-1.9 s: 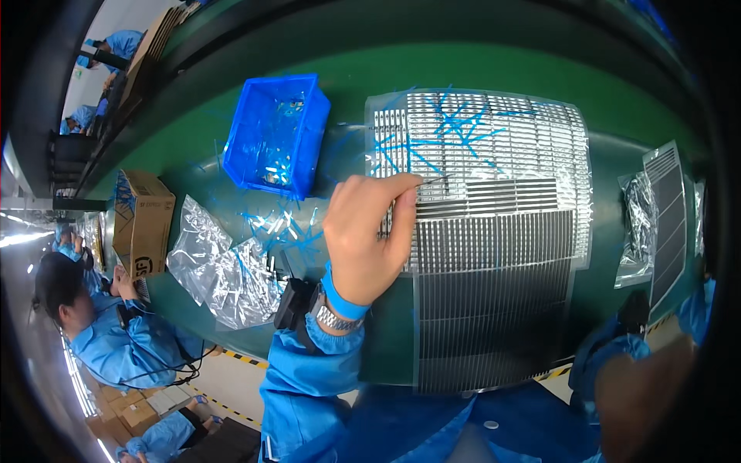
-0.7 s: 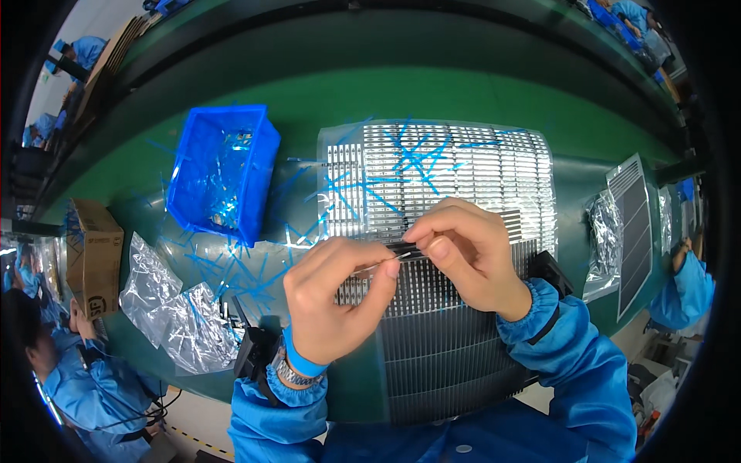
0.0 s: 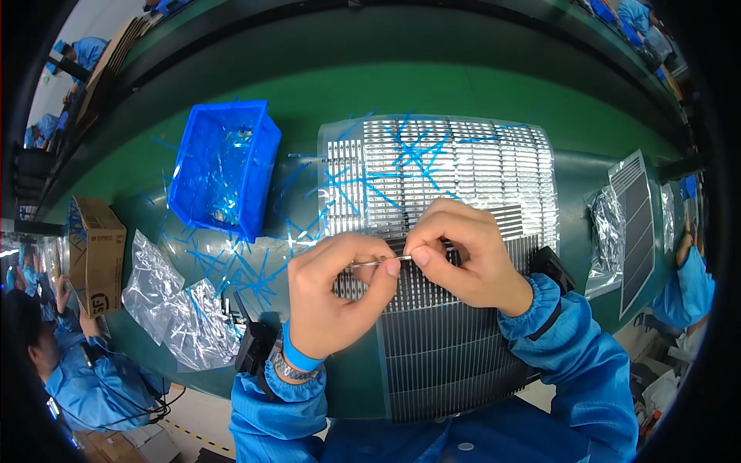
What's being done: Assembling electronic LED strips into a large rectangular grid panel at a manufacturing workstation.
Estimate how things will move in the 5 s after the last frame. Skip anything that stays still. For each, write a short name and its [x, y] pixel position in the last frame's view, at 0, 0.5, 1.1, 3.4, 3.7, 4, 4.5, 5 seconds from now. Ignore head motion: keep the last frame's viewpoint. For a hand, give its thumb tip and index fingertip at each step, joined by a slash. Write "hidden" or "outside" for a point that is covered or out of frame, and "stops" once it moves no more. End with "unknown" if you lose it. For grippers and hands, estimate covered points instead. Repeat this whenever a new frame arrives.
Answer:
thin white LED strip: [383, 262] [413, 291] [394, 270] [390, 238] [382, 229] [384, 233] [394, 227] [411, 251]
left hand: [391, 261]/[385, 259] [405, 308]/[397, 302] [380, 294]/[365, 306] [360, 221]/[372, 251] [346, 238]/[341, 249] [350, 238]/[347, 249] [362, 241]/[360, 231] [364, 278]/[366, 255]
right hand: [412, 253]/[410, 250] [409, 266]/[408, 264] [408, 263]/[403, 239] [420, 242]/[423, 230] [406, 262]/[411, 228] [407, 256]/[410, 227] [428, 232]/[431, 221] [443, 255]/[445, 240]

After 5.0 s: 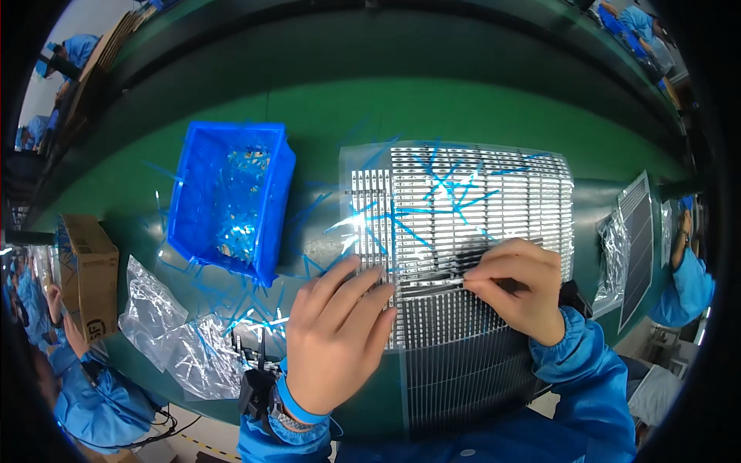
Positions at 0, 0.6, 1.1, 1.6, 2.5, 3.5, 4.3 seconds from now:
left hand: [385, 313]/[389, 291] [363, 311]/[368, 309] [363, 313]/[333, 357] [377, 314]/[361, 337] [392, 329]/[401, 293] [400, 326]/[411, 287] [403, 323]/[408, 290]
right hand: [465, 288]/[469, 274] [458, 299]/[461, 284] [458, 297]/[460, 282] [457, 296]/[460, 282] [454, 294]/[457, 279] [449, 296]/[451, 279] [455, 287]/[454, 275]

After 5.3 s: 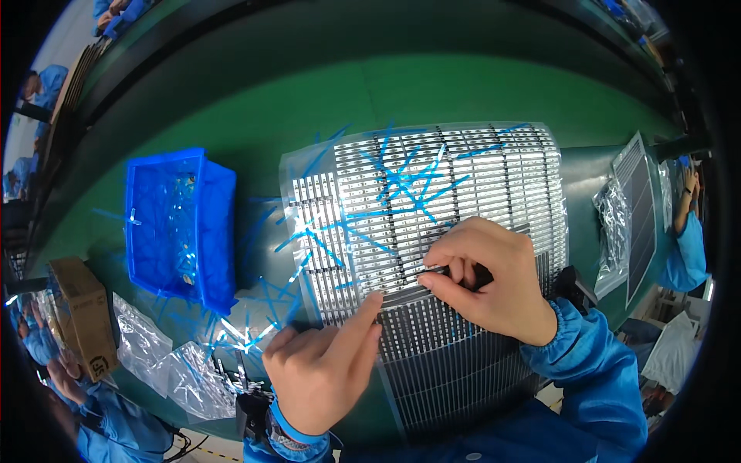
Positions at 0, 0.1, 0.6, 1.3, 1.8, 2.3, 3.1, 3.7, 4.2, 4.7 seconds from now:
thin white LED strip: hidden hidden hidden hidden hidden hidden [362, 314] [427, 322] [430, 333] [424, 329]
left hand: [371, 331]/[373, 297] [369, 330]/[371, 297] [133, 451]/[82, 378] [232, 376]/[225, 373] [232, 355]/[229, 355] [230, 364]/[220, 360] [368, 331]/[363, 322] [426, 327]/[415, 322] [438, 333]/[431, 326] [437, 327]/[431, 321]
right hand: [428, 281]/[433, 261] [425, 280]/[432, 260] [425, 266]/[433, 253] [426, 260]/[429, 251] [426, 263]/[429, 253] [424, 266]/[428, 257] [434, 280]/[440, 267] [444, 332]/[451, 312] [448, 329]/[456, 320] [444, 321]/[451, 312]

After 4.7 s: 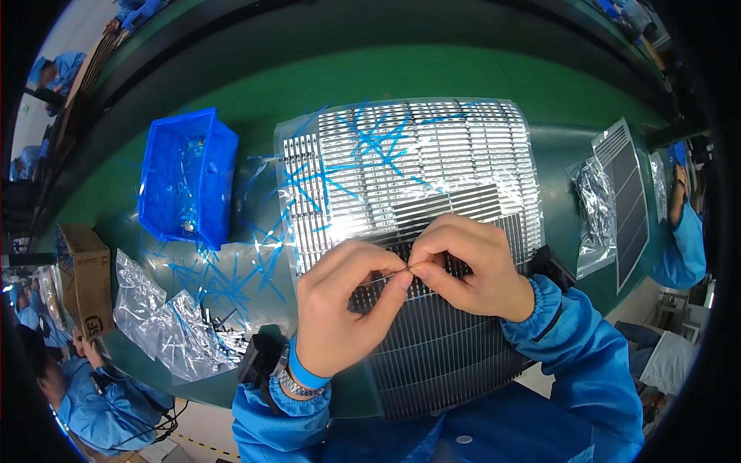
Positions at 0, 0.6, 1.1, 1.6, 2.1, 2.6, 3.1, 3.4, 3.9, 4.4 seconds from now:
thin white LED strip: [391, 275] [358, 271] [328, 261] [333, 263] [326, 260] [345, 256] [336, 268] [333, 264] [349, 255] [388, 275]
left hand: [404, 275]/[398, 267] [377, 265]/[369, 267] [361, 240]/[352, 245] [363, 246]/[354, 251] [350, 242]/[346, 247] [376, 239]/[367, 243] [363, 251]/[357, 256] [364, 248]/[358, 253] [375, 244]/[368, 244] [399, 276]/[397, 272]
right hand: [412, 270]/[417, 259] [410, 269]/[412, 237] outside [440, 352]/[383, 324] outside outside unknown

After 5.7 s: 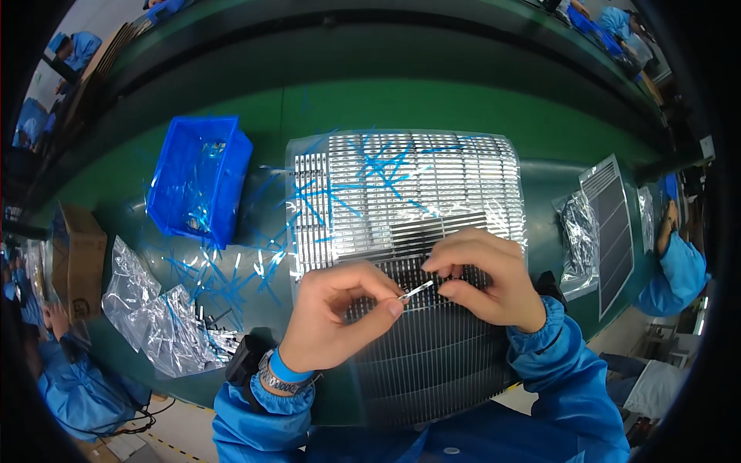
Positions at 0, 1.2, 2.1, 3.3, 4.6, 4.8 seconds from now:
thin white LED strip: [413, 292] [457, 224] [377, 265] [377, 270] stops
left hand: [399, 306]/[398, 304] [188, 229]/[161, 181] [332, 291]/[340, 273] [334, 302]/[343, 276] stops
right hand: [436, 289]/[428, 266] [479, 225]/[484, 218] [408, 266]/[414, 257] [405, 273]/[407, 260] unknown

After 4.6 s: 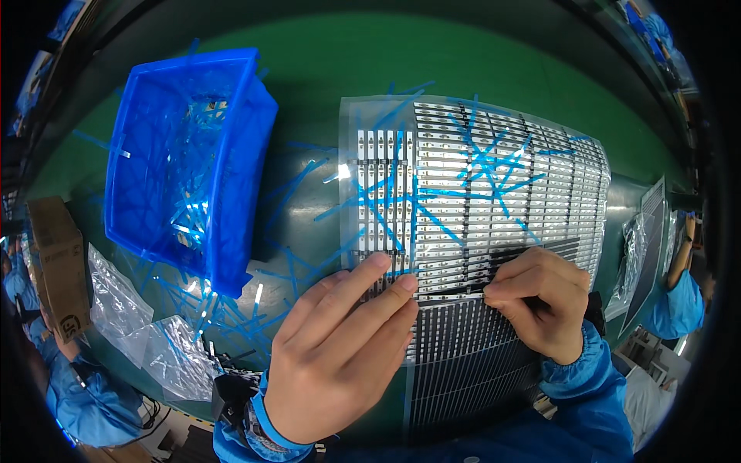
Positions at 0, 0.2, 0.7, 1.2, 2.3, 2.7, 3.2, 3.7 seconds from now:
thin white LED strip: [450, 300] [450, 300] [454, 297] [453, 296] [452, 292] [460, 292] [463, 288] [454, 286]
left hand: [393, 336]/[410, 308] [393, 336]/[410, 308] [391, 336]/[420, 306] [386, 340]/[422, 306] [392, 339]/[423, 303] [396, 345]/[429, 305] [414, 347]/[430, 299] [418, 334]/[453, 302]

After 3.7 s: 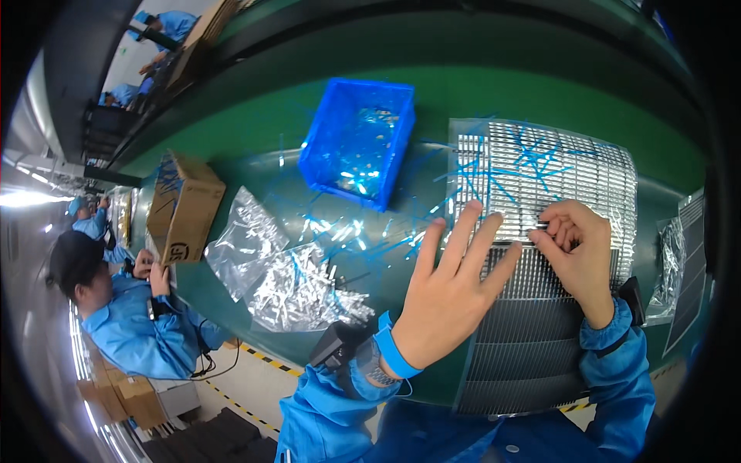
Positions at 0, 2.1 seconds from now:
left hand: [486, 284]/[511, 248] [367, 261]/[365, 249]
right hand: [535, 235]/[546, 220] [542, 211]/[549, 209]

